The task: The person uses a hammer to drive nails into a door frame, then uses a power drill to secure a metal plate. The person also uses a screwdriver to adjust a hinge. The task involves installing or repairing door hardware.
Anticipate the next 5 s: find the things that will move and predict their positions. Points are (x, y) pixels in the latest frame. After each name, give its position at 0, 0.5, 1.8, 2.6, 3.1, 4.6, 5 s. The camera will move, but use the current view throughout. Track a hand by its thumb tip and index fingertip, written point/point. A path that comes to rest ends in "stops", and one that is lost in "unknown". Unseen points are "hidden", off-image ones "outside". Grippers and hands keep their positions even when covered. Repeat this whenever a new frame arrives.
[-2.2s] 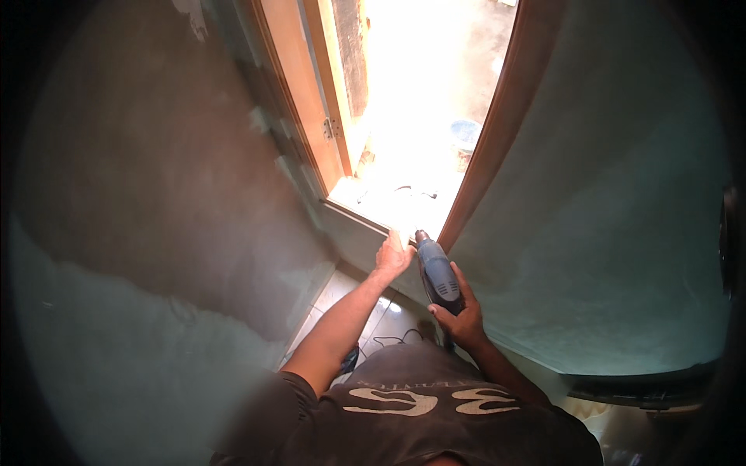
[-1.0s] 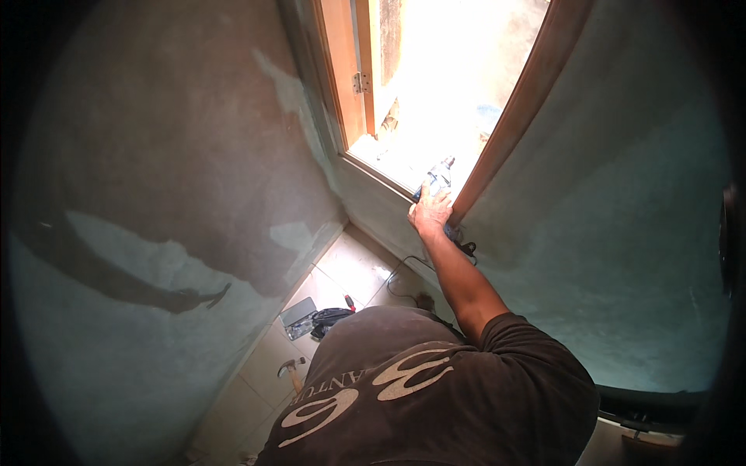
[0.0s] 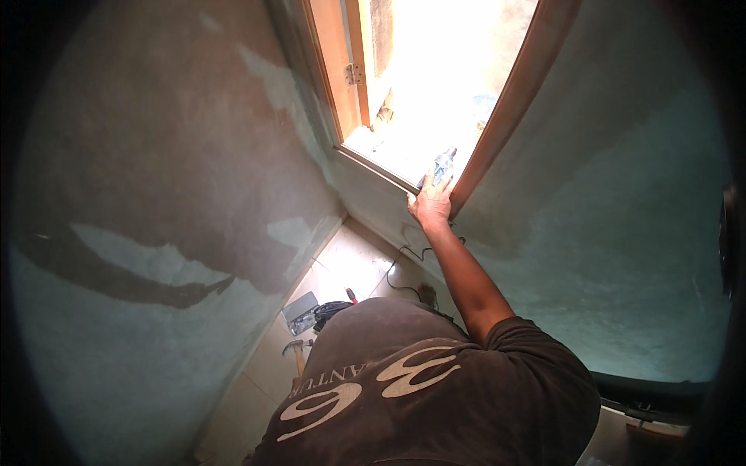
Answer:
claw hammer with wooden handle: hidden (306, 368) (486, 317) (557, 359) hidden (620, 423) (633, 415)
right hand: (411, 195)/(434, 166) (458, 343)/(470, 331) outside (490, 450)/(480, 451) outside outside outside

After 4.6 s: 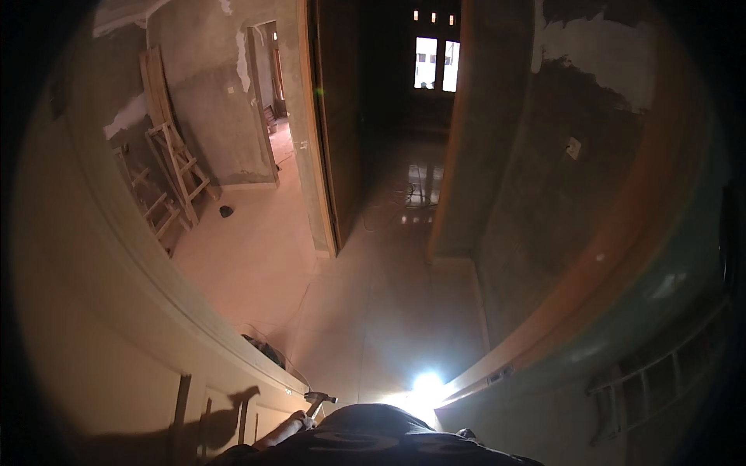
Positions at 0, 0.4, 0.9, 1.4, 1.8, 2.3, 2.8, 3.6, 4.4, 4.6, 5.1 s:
claw hammer with wooden handle: (314, 408) (294, 362) (276, 311) (238, 343) (231, 335) (181, 327) (138, 317) (75, 336) (85, 397) stops
left hand: (315, 424)/(305, 425) (319, 381)/(312, 383) (282, 328)/(280, 331) (251, 347)/(250, 354) (247, 333)/(250, 343) (235, 331)/(239, 338) (153, 316)/(155, 325) (133, 358)/(142, 366) (199, 409)/(211, 408) (198, 418)/(210, 418) outside
right hand: (447, 422)/(448, 423) (429, 373)/(430, 375) (359, 283)/(361, 286) (297, 251)/(299, 254) (250, 225)/(252, 227) (191, 262)/(194, 264) (138, 296)/(143, 301) (80, 341)/(78, 348) (88, 402)/(84, 401) stops

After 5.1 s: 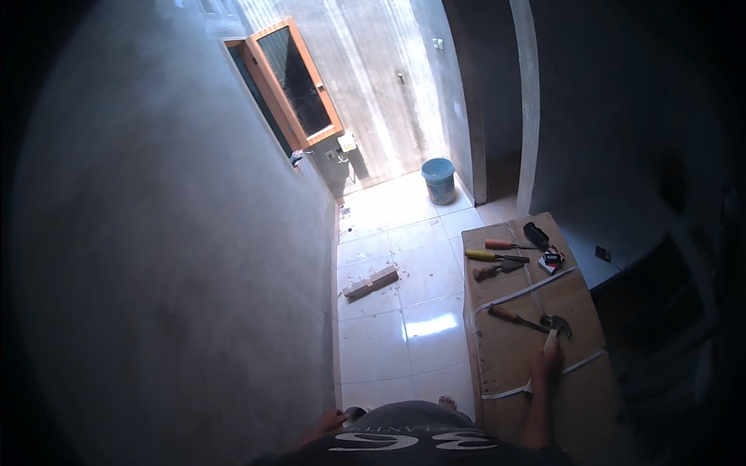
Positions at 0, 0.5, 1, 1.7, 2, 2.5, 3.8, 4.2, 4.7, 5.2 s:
left hand: (350, 412)/(345, 414) (367, 362)/(360, 363) (370, 328)/(362, 328) (395, 332)/(391, 331) (396, 330)/(392, 330) (377, 338)/(375, 336) (377, 341)/(375, 338) (374, 346)/(372, 343) (375, 351)/(373, 348) (437, 331)/(442, 326)
right hand: (541, 351)/(555, 340) (542, 356)/(559, 352) (502, 375)/(516, 375) (510, 391)/(520, 390) (518, 391)/(532, 389) (518, 336)/(533, 325) (501, 356)/(507, 352) (501, 351)/(506, 347) (502, 346)/(505, 343) (602, 450)/(622, 459)

